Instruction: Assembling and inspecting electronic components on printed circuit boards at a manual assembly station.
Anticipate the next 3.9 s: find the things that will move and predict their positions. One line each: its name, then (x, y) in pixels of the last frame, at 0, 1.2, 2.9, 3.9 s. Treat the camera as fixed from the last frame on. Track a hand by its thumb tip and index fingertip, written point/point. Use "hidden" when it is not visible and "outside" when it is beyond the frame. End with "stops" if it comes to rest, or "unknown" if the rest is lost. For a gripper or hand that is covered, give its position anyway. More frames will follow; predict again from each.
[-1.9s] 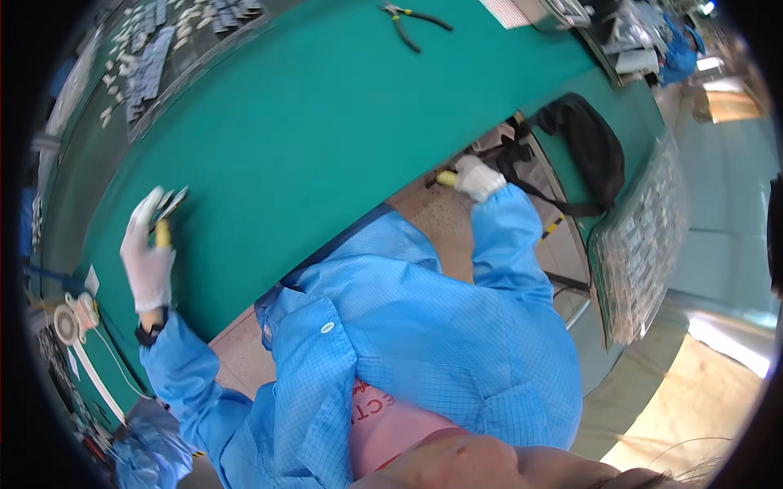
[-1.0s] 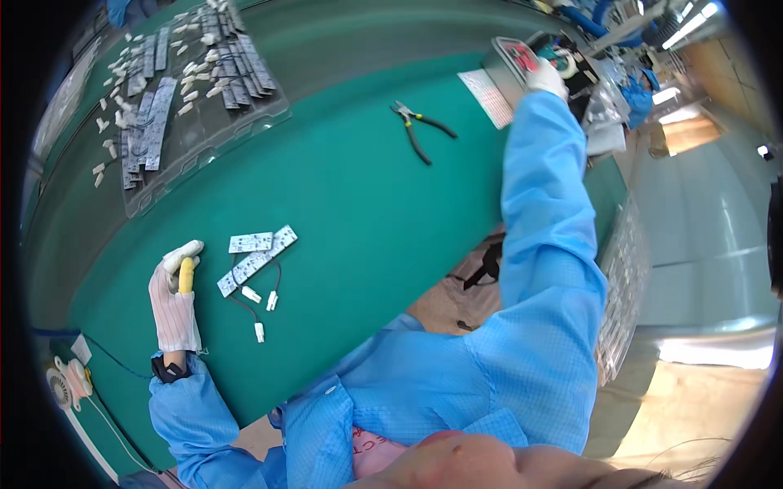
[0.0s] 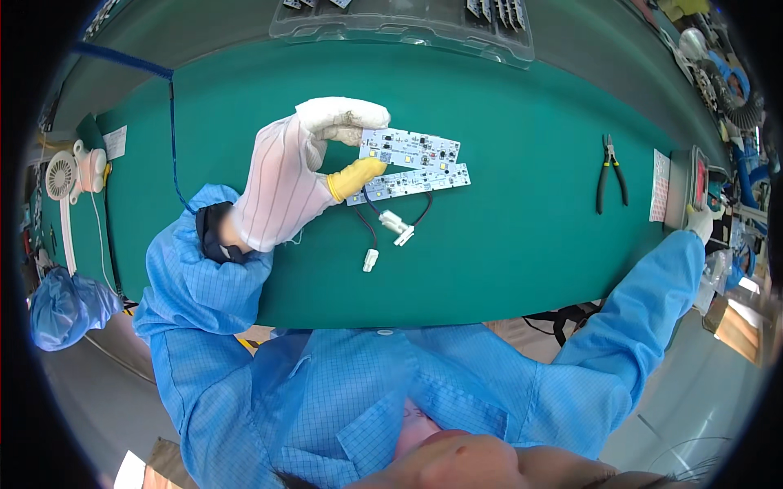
short LED circuit board with one connector: (410, 148) (385, 158) (369, 53) (419, 15)
left hand: (380, 172)/(373, 115) (359, 174)/(343, 140) (360, 69)/(352, 42) (392, 38)/outside
right hand: (688, 202)/(697, 203) (695, 235)/(691, 226) (717, 246)/(721, 228) (544, 85)/(525, 38)

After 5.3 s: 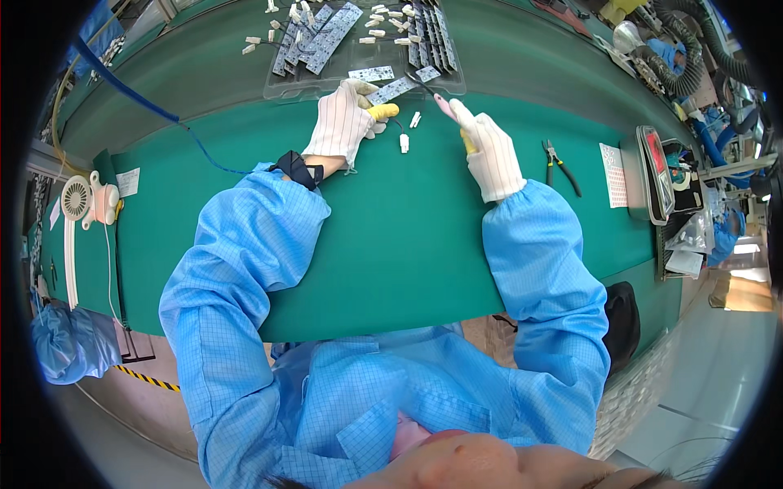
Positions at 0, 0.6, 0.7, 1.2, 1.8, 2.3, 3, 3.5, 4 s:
medium LED circuit board with two connectors: (403, 84) (405, 85) (405, 84) (400, 85) (394, 81) (395, 80) (382, 136) (378, 184) (380, 154)
pink-handled brush: (443, 105) (432, 115) (449, 107) (479, 95) (657, 180) (653, 184) hidden hidden hidden
left hand: (391, 111)/(370, 89) (386, 115)/(370, 92) (387, 115)/(370, 93) (387, 107)/(370, 93) (369, 97)/(355, 75) (371, 95)/(356, 75) (345, 144)/(336, 121) (335, 198)/(324, 168) (325, 173)/(318, 146)
right hand: (475, 132)/(460, 97) (467, 148)/(446, 103) (466, 151)/(447, 106) (497, 123)/(493, 91) (654, 191)/(661, 188) (648, 189)/(654, 187) (620, 124)/(630, 111) (362, 90)/(348, 64) (440, 206)/(404, 123)

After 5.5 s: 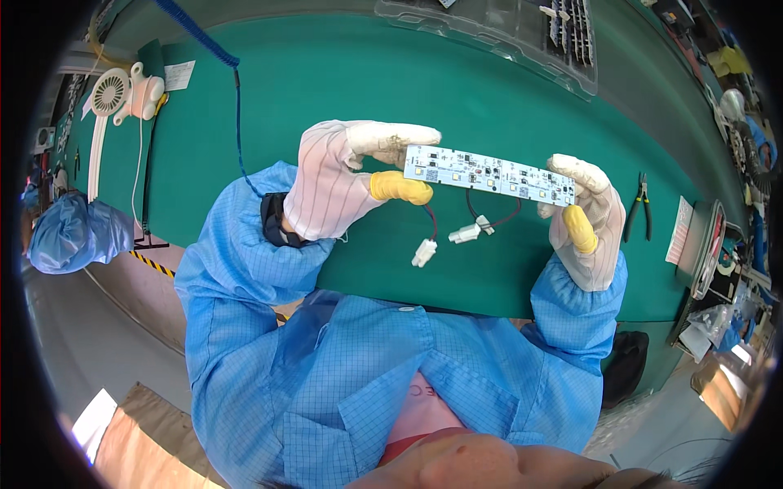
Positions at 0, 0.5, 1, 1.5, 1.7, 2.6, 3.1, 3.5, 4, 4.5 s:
short LED circuit board with one connector: (498, 178) (498, 178) (498, 178) (498, 178) (498, 178) (498, 178) (498, 178) (498, 178) (500, 194) (487, 187)
medium LED circuit board with two connectors: (489, 174) (492, 176) (484, 165) (486, 166) (481, 161) (482, 157) (489, 155) (443, 136) (325, 101) (325, 101)
left hand: (426, 197)/(430, 137) (421, 188)/(426, 136) (404, 149)/(403, 106) (414, 168)/(415, 112) (411, 157)/(408, 100) (413, 164)/(419, 123) (409, 139)/(424, 123) (377, 117)/(400, 105) (479, 217)/(502, 148) (460, 211)/(465, 159)
right hand: (568, 212)/(559, 159) (562, 231)/(558, 164) (557, 230)/(548, 155) (547, 210)/(556, 159) (547, 221)/(547, 157) (554, 186)/(547, 148) (567, 169)/(542, 178) (513, 189)/(526, 137) (510, 214)/(516, 170) (516, 217)/(518, 167)

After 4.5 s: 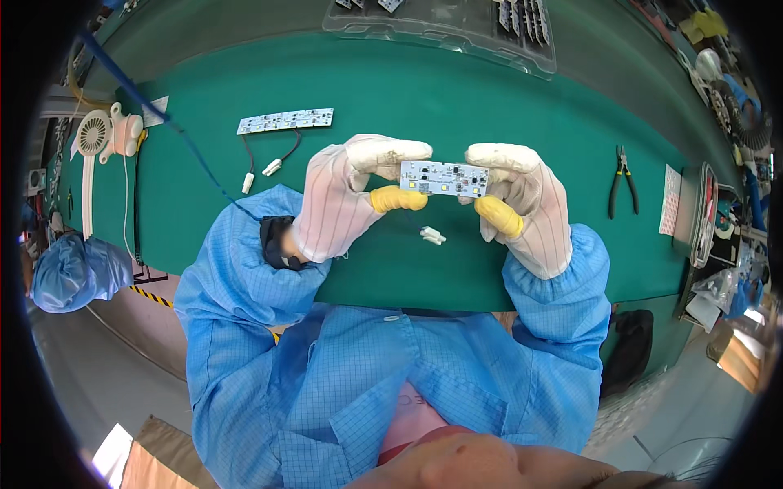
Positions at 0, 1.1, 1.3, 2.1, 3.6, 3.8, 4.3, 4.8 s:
short LED circuit board with one connector: (444, 178) (429, 180) (434, 179) (440, 173) (441, 183) (440, 183) (274, 108) (265, 107)
left hand: (420, 206)/(419, 155) (411, 203)/(407, 147) (396, 190)/(404, 161) (410, 193)/(413, 142) (395, 191)/(399, 157) (390, 181)/(397, 167) (258, 106)/(262, 92) (291, 106)/(299, 75)
right hand: (475, 204)/(474, 154) (462, 209)/(465, 156) (470, 186)/(465, 177) (467, 205)/(474, 146) (489, 187)/(467, 181) (487, 180)/(472, 198) (461, 200)/(451, 165) (449, 195)/(463, 127)

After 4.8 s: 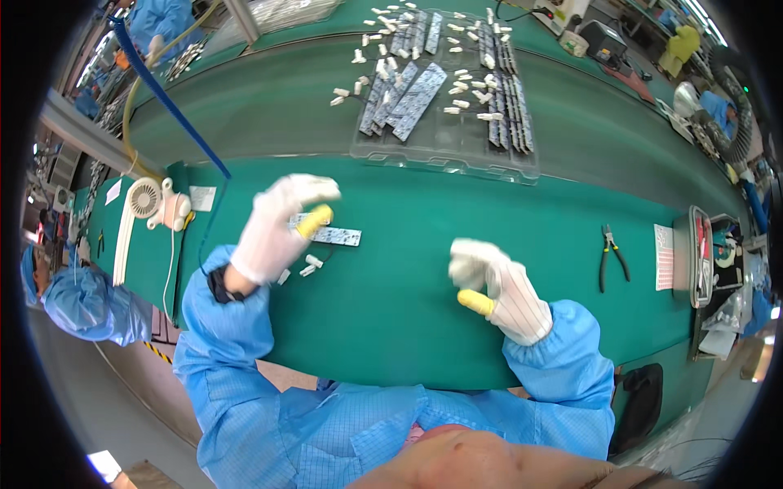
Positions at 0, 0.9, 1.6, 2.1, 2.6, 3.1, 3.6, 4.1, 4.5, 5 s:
stack of long LED circuit boards: (510, 115) (493, 101) (541, 110) (477, 275) (469, 286) stops
long LED circuit board with three connectors: hidden hidden hidden (469, 251) (466, 251) (454, 248) (460, 265) stops
left hand: (330, 226)/(337, 202) (421, 335)/(430, 323) (428, 323)/(438, 313) (440, 298)/(443, 272) (415, 271)/(405, 221) (389, 253)/(404, 236) (403, 296)/(402, 251) (387, 291)/(395, 250) (392, 286)/(394, 247) (395, 288)/(392, 249)
right hand: (456, 297)/(464, 242) (484, 119)/(490, 79) (546, 104)/(538, 87) (520, 308)/(496, 253) (521, 259)/(522, 244) (544, 254)/(535, 218) (558, 263)/(539, 231) (565, 265)/(547, 233) (562, 269)/(545, 237) (564, 273)/(543, 240)

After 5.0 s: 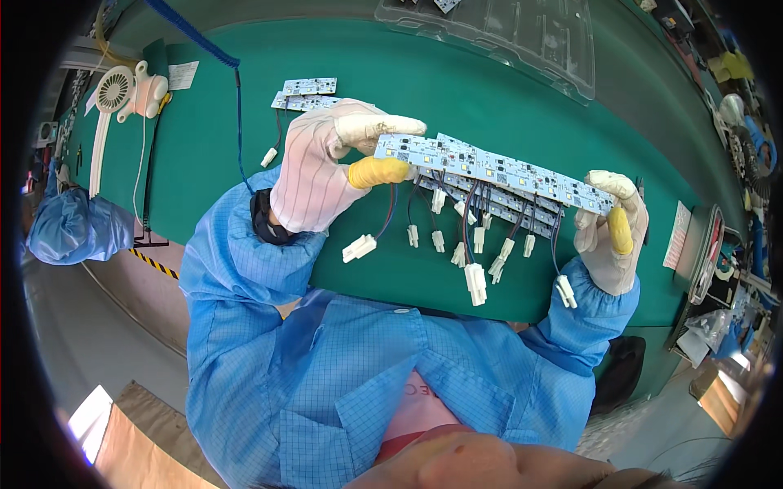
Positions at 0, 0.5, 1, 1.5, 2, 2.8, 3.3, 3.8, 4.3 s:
long LED circuit board with three connectors: (497, 169) (495, 165) (500, 172) (494, 164) (478, 177) (483, 183) (480, 182) (487, 182) (486, 186)
black and yellow cutting pliers: (642, 208) (642, 208) (642, 208) (642, 208) (633, 207) (558, 221) (555, 224) (590, 201) (584, 202)
left hand: (411, 180)/(414, 129) (396, 150)/(401, 104) (386, 144)/(383, 87) (365, 115)/(369, 79) (413, 169)/(418, 124) (415, 184)/(424, 134) (411, 182)/(419, 135) (414, 186)/(423, 136) (419, 196)/(431, 143)
right hand: (620, 219)/(594, 170) (597, 221)/(591, 176) (588, 227)/(592, 180) (584, 246)/(578, 172) (623, 217)/(647, 200) (552, 247)/(577, 212) (548, 246)/(569, 212) (585, 216)/(601, 194) (580, 218)/(598, 191)

